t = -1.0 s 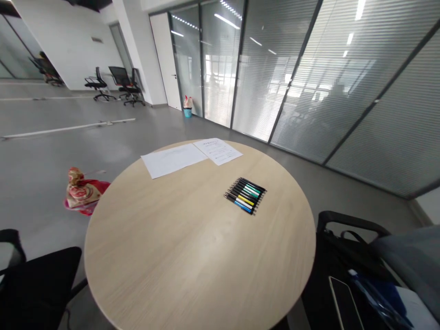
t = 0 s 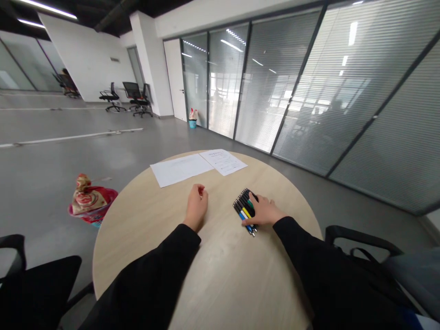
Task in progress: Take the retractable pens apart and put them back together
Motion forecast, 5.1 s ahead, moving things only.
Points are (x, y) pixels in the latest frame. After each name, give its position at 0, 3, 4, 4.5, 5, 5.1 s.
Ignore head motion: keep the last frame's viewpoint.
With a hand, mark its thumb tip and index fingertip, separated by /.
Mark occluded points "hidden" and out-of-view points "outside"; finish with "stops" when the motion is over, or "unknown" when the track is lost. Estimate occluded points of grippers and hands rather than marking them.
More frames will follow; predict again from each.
bunch of retractable pens: (246, 210) (188, 206) (186, 200) stops
left hand: (206, 191)/(207, 189) (192, 210)/(191, 203) (191, 205)/(189, 193) (188, 204)/(184, 197) (190, 206)/(184, 196) (190, 207)/(184, 195)
right hand: (244, 221)/(251, 192) outside/(151, 317) (233, 215)/(229, 215) stops

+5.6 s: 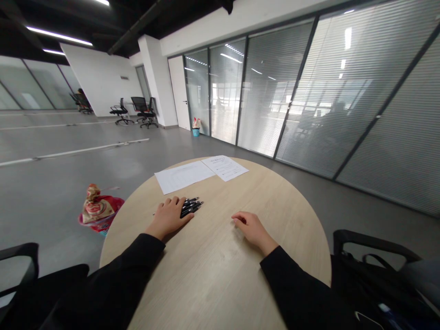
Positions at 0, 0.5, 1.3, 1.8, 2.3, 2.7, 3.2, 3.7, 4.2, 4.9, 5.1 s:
bunch of retractable pens: (186, 208) (174, 214) stops
left hand: (193, 212)/(187, 200) (214, 226)/(213, 209) (224, 246)/(222, 218) unknown
right hand: (235, 220)/(231, 221) (235, 220)/(231, 219) (224, 242)/(229, 213) (223, 242)/(228, 213) unknown

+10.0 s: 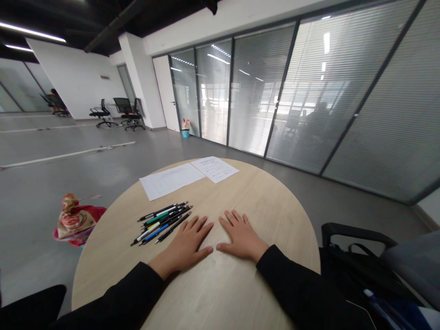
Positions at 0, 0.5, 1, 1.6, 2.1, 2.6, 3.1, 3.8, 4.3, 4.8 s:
black retractable pen: (173, 228) (173, 228) hidden hidden (199, 239) (214, 217) (221, 215) (221, 213) stops
left hand: (212, 248)/(213, 225) (213, 249)/(215, 225) (191, 219)/(191, 218) (189, 219)/(186, 221) (212, 216)/(207, 222) (211, 208)/(207, 214) (208, 214)/(204, 218) stops
right hand: (215, 248)/(219, 218) (214, 246)/(218, 217) (227, 224)/(225, 222) (223, 225)/(230, 234) (223, 227)/(223, 232) (222, 226)/(223, 232) (230, 220)/(228, 219) (237, 213)/(232, 211) (238, 212)/(235, 211) (238, 211)/(237, 212)

